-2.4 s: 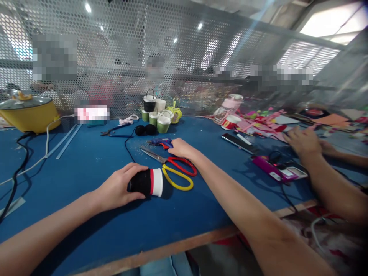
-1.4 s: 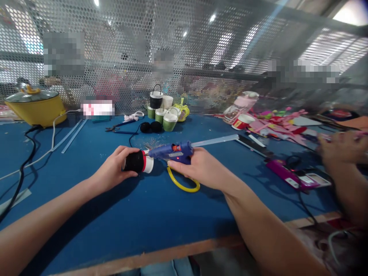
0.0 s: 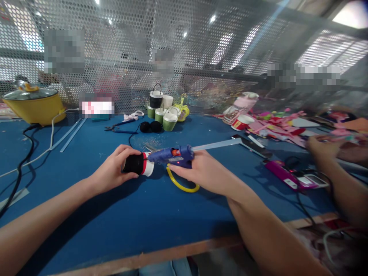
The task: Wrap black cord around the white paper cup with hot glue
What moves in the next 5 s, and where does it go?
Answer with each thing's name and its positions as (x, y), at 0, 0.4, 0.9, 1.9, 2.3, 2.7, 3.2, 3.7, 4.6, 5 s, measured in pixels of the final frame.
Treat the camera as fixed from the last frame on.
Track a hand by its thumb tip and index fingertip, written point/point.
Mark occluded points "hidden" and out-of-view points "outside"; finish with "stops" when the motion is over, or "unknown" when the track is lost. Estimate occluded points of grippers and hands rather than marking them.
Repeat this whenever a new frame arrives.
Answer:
white paper cup wrapped in black cord: (139, 164) (139, 164) (142, 166) (142, 166) (139, 163) (138, 162) (139, 162) (142, 164) (145, 167) (150, 171)
blue hot glue gun: (175, 156) (175, 154) (176, 151) (175, 150) (176, 154) (173, 157) (174, 154) (175, 150) (175, 135) (176, 143)
left hand: (138, 171)/(141, 155) (137, 171)/(141, 156) (136, 172)/(143, 160) (137, 172)/(143, 161) (137, 171)/(140, 156) (137, 171)/(137, 154) (138, 171)/(139, 154) (136, 172)/(143, 160) (140, 176)/(145, 159) (141, 178)/(151, 168)
right hand: (170, 165)/(188, 174) (170, 164)/(189, 174) (171, 161)/(188, 169) (170, 160)/(187, 167) (170, 164)/(188, 171) (169, 167)/(191, 174) (170, 164)/(190, 173) (169, 161)/(184, 167) (175, 137)/(178, 146) (159, 141)/(159, 154)

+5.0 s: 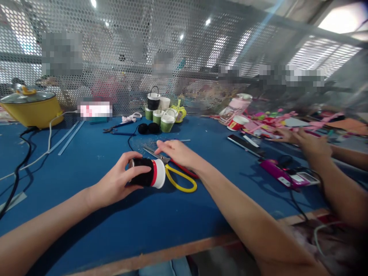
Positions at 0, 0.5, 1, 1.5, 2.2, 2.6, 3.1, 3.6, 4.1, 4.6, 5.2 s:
white paper cup wrapped in black cord: (148, 172) (151, 177) (149, 179) (150, 184) (152, 185) (153, 184) (153, 184) (153, 183) (152, 182) (143, 164) (145, 173)
black cord: (129, 143) (140, 155) (160, 150) (158, 152) (154, 156) (152, 155) (150, 154) (150, 154) (150, 154) (145, 143) (148, 150)
left hand: (139, 180)/(149, 169) (141, 183)/(153, 176) (149, 191)/(148, 166) (149, 197)/(148, 172) (150, 203)/(151, 172) (149, 201)/(152, 172) (148, 200)/(155, 176) (147, 197)/(155, 177) (148, 197)/(154, 174) (144, 177)/(137, 155) (146, 184)/(143, 162)
right hand: (157, 143)/(157, 155) (145, 160)/(146, 160) (158, 144)/(161, 144) (155, 143)/(160, 145) (151, 152)/(155, 152) (149, 158)/(152, 158) (147, 163)/(152, 163) (146, 166)/(152, 163) (145, 166)/(151, 164) (152, 152)/(149, 154) (155, 150)/(150, 155)

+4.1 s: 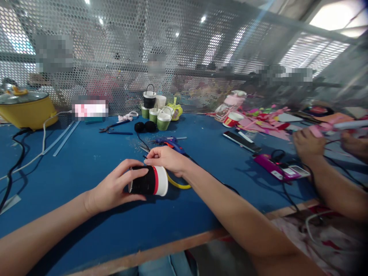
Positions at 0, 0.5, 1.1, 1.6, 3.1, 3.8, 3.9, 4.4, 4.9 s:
white paper cup wrapped in black cord: (149, 180) (139, 162) (142, 171) (144, 175) (144, 174) (137, 165) (135, 163) stops
blue hot glue gun: (168, 142) (168, 142) (168, 142) (168, 142) (167, 141) (169, 135) (168, 139) (168, 154) (169, 159)
black cord: (147, 152) (141, 141) (144, 149) (142, 148) (135, 141) stops
left hand: (144, 195)/(150, 172) (140, 175)/(134, 153) (142, 182)/(140, 160) (143, 187)/(145, 166) (142, 184)/(146, 162) (135, 173)/(138, 154) (135, 172)/(136, 153) (134, 170)/(133, 151) (133, 170)/(133, 150)
right hand: (142, 164)/(148, 162) (148, 150)/(145, 152) (151, 148)/(146, 154) (152, 144)/(140, 162) (174, 148)/(173, 148) (166, 146)/(169, 150) (164, 151)/(165, 155) (162, 163)/(174, 171) (163, 165)/(164, 167)

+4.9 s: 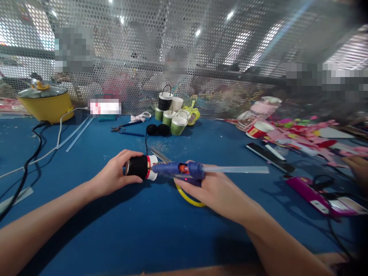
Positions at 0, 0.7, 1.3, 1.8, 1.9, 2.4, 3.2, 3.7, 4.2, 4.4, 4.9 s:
white paper cup wrapped in black cord: (142, 167) (143, 169) (144, 170) (145, 171) (145, 172) (146, 174) (144, 170) (142, 167) (142, 168) (144, 170) (146, 173)
blue hot glue gun: (182, 170) (184, 169) (185, 165) (185, 164) (185, 162) (184, 161) (185, 166) (182, 170) (183, 169) (184, 166) (184, 162)
left hand: (142, 177)/(143, 155) (141, 177)/(144, 158) (140, 177)/(146, 160) (139, 180)/(146, 162) (139, 180)/(147, 163) (138, 181)/(148, 167) (141, 179)/(145, 161) (141, 177)/(142, 158) (141, 178)/(142, 158) (141, 179)/(144, 160) (140, 181)/(147, 165)
right hand: (176, 178)/(177, 179) (178, 177)/(179, 181) (179, 174)/(187, 186) (179, 172)/(184, 181) (178, 170)/(185, 180) (178, 169)/(186, 179) (179, 174)/(190, 187) (177, 180)/(190, 192) (178, 178)/(179, 185) (178, 174)/(182, 184) (177, 171)/(192, 184)

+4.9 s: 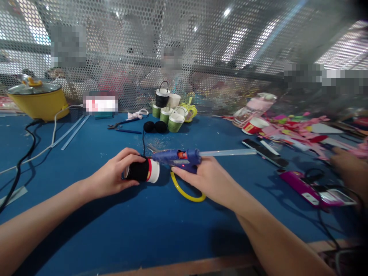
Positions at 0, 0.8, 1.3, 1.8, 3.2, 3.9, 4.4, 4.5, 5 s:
white paper cup wrapped in black cord: (144, 170) (143, 167) (148, 172) (152, 177) (152, 182) (153, 187) (155, 188) stops
blue hot glue gun: (181, 158) (183, 137) (169, 146) (178, 148) stops
black cord: (143, 143) (143, 143) (143, 143) (147, 150) (159, 154) (163, 154) (159, 156) (158, 156) (155, 155)
left hand: (137, 178)/(145, 162) (139, 176)/(143, 158) (141, 181)/(149, 165) (142, 189)/(156, 175) (148, 194)/(150, 164) (150, 201)/(147, 174) (148, 203)/(151, 174) (149, 203)/(151, 175) (148, 202)/(153, 177)
right hand: (175, 167)/(189, 180) (180, 143)/(182, 149) (172, 144)/(174, 151) (149, 149)/(143, 164) (155, 154)/(157, 153) (160, 147)/(164, 150) (156, 153)/(160, 157) (155, 155)/(159, 159) (153, 161)/(158, 164)

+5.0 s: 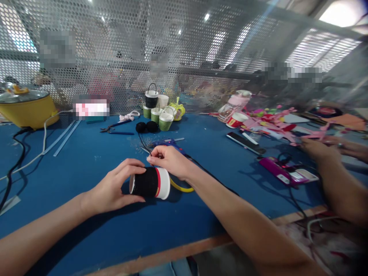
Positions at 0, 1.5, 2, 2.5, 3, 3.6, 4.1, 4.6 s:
white paper cup wrapped in black cord: (151, 182) (135, 163) (143, 172) (142, 172) (135, 163) (132, 160) stops
blue hot glue gun: (166, 143) (166, 143) (166, 143) (166, 143) (166, 136) (168, 147) (167, 156) (168, 158)
black cord: (148, 153) (137, 142) stops
left hand: (144, 197)/(147, 173) (138, 166)/(134, 155) (142, 186)/(142, 159) (143, 182)/(143, 160) (134, 173)/(134, 153) (130, 168)/(132, 152) stops
right hand: (146, 159)/(151, 161) (144, 174)/(143, 151) (149, 147)/(138, 158) (157, 120)/(154, 132) (174, 146)/(172, 141) (165, 158)/(166, 162) (165, 166)/(168, 168) (165, 167)/(170, 170)

